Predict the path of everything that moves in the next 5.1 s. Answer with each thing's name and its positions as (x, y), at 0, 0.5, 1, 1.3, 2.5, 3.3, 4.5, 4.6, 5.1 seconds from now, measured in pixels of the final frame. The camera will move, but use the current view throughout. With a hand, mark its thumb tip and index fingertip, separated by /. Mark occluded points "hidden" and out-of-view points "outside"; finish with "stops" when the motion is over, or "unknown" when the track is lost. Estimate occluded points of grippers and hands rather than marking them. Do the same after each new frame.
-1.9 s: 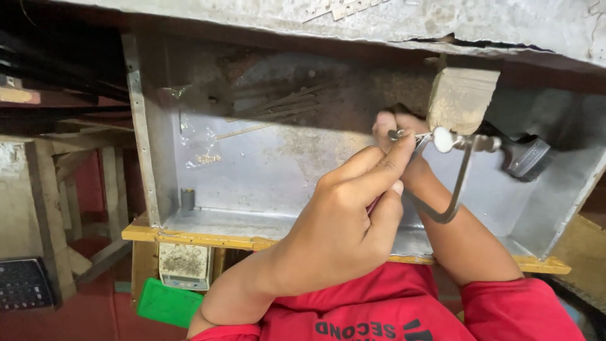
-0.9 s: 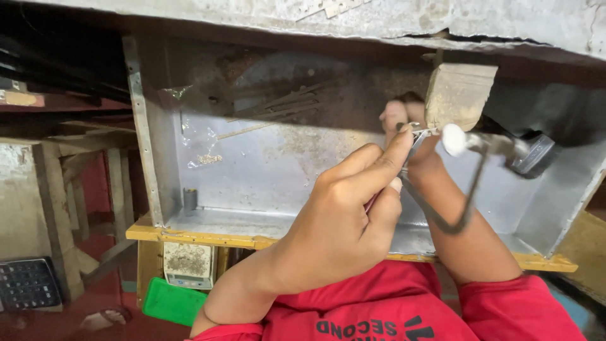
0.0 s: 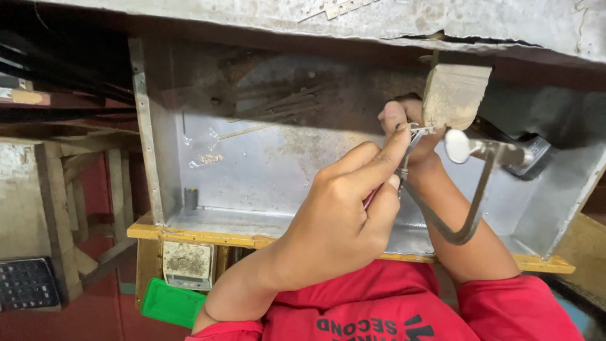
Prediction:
metal jeweler's saw: (472, 222) (486, 213) (484, 217) (503, 223) (481, 213) (484, 215) (466, 211) (471, 215) (531, 261)
red-handled pliers: (386, 178) (384, 186) (388, 183) (398, 181) (405, 183) (398, 187) (407, 184) (406, 184) (410, 179)
small silver jewelry piece: (425, 129) (425, 128) (427, 127) (435, 125) (440, 127) (436, 131) (440, 129) (441, 130) (445, 127)
left hand: (383, 183)/(410, 131) (387, 184)/(406, 139) (392, 181)/(414, 133) (403, 176)/(422, 133) (405, 184)/(429, 131) (402, 185)/(423, 134) (406, 184)/(431, 135) stops
right hand: (392, 105)/(387, 127) (425, 120)/(396, 132) (402, 131)/(418, 134) (418, 114)/(419, 145) (401, 111)/(398, 124) (414, 138)/(410, 140) (415, 126)/(420, 142) (415, 130)/(423, 144) (432, 115)/(424, 124)

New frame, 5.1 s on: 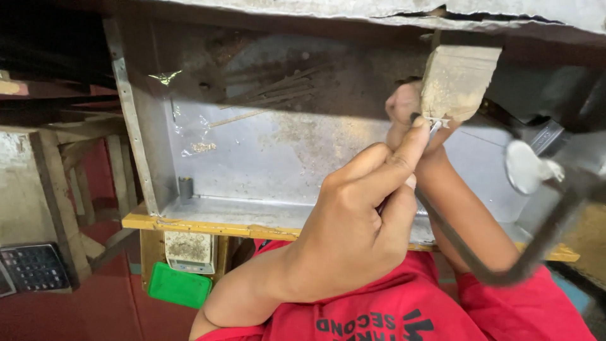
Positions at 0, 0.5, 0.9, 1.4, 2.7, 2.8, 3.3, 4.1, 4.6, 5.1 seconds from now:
metal jeweler's saw: (532, 256) (464, 201) (458, 201) (509, 256) (503, 251) (504, 249) (476, 219) (510, 253) (512, 257) (472, 224)
red-handled pliers: (400, 178) (394, 184) (394, 186) (395, 187) (389, 186) (390, 186) (387, 186) (389, 185) (383, 181) (381, 181)
right hand: (434, 99)/(425, 109) (385, 104)/(380, 127) (384, 106)/(380, 128) (416, 108)/(392, 116) (394, 102)/(403, 120) (393, 101)/(393, 118) (383, 97)/(380, 124) (389, 98)/(390, 117) (390, 103)/(410, 95) (379, 105)/(380, 123)

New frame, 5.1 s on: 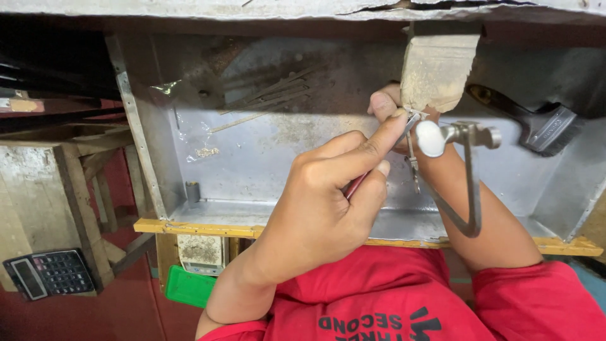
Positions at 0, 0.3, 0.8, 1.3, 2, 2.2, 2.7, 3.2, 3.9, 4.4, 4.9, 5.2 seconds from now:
metal jeweler's saw: (474, 214) (472, 216) (519, 252) (553, 246) (532, 225) (506, 208) (510, 241) (470, 218) (493, 245) (451, 196) (462, 223) (451, 196)
left hand: (378, 167)/(404, 120) (377, 167)/(407, 121) (376, 165)/(403, 121) (373, 163)/(400, 118) (369, 163)/(400, 115) (367, 164)/(402, 118) (365, 165)/(399, 118) (369, 161)/(402, 115) (371, 163)/(403, 115) (371, 162)/(402, 115) (368, 164)/(400, 117) (365, 164)/(400, 114)
right hand: (374, 97)/(376, 116) (373, 96)/(378, 110) (380, 99)/(393, 113) (379, 99)/(383, 119) (375, 105)/(379, 122) (374, 108)/(382, 127) (376, 100)/(376, 113) (371, 100)/(372, 114) (374, 92)/(373, 108) (373, 100)/(372, 114) (376, 100)/(377, 107) (373, 103)/(377, 112)

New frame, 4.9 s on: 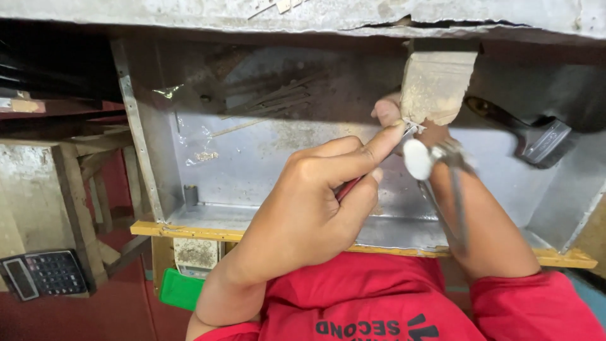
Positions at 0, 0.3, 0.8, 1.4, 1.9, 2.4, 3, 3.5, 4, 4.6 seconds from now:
metal jeweler's saw: (461, 232) (451, 205) (498, 263) (455, 200) (476, 232) (487, 222) (493, 224) (484, 219) (536, 210) outside
left hand: (369, 174)/(403, 129) (367, 174)/(403, 126) (371, 175)/(405, 128) (368, 175)/(403, 130) (365, 175)/(405, 128) (374, 183)/(401, 129) (375, 182)/(399, 130) (369, 179)/(401, 127) (377, 176)/(411, 121) (385, 179)/(414, 123)
right hand: (378, 108)/(379, 115) (375, 111)/(379, 120) (380, 103)/(376, 116) (376, 111)/(376, 122) (377, 105)/(377, 117) (382, 107)/(375, 121) (382, 105)/(376, 120) (380, 111)/(376, 120) (430, 119)/(426, 123) (521, 103)/(494, 139)

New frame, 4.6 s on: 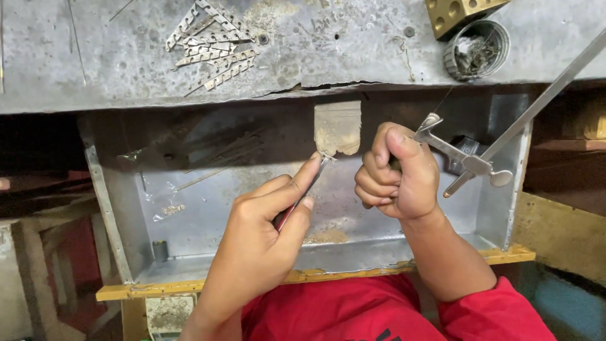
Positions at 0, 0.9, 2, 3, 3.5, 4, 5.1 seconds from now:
metal jeweler's saw: (492, 153) (421, 223) (406, 224) (425, 233) (424, 237) (393, 213) (397, 211)
right hand: (393, 134)/(385, 161) (321, 153)/(332, 171) (314, 146)/(323, 162) (317, 148)/(319, 158) (316, 139)/(316, 155) (318, 147)/(318, 158) (315, 146)/(315, 156)

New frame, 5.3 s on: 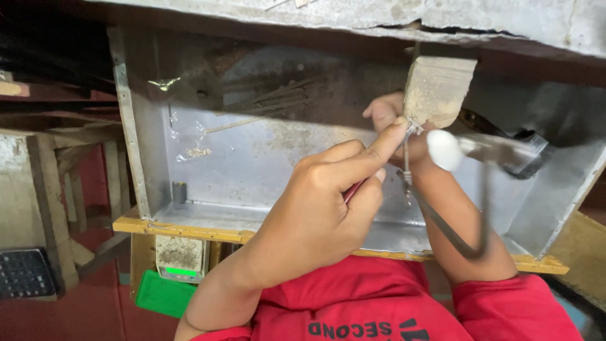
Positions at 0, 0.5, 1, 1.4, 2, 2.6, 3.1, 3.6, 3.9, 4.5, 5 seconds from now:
metal jeweler's saw: (484, 235) (460, 213) (444, 200) (449, 201) (487, 233) (454, 199) (499, 236) (445, 196) (488, 230) (439, 193) (461, 211)

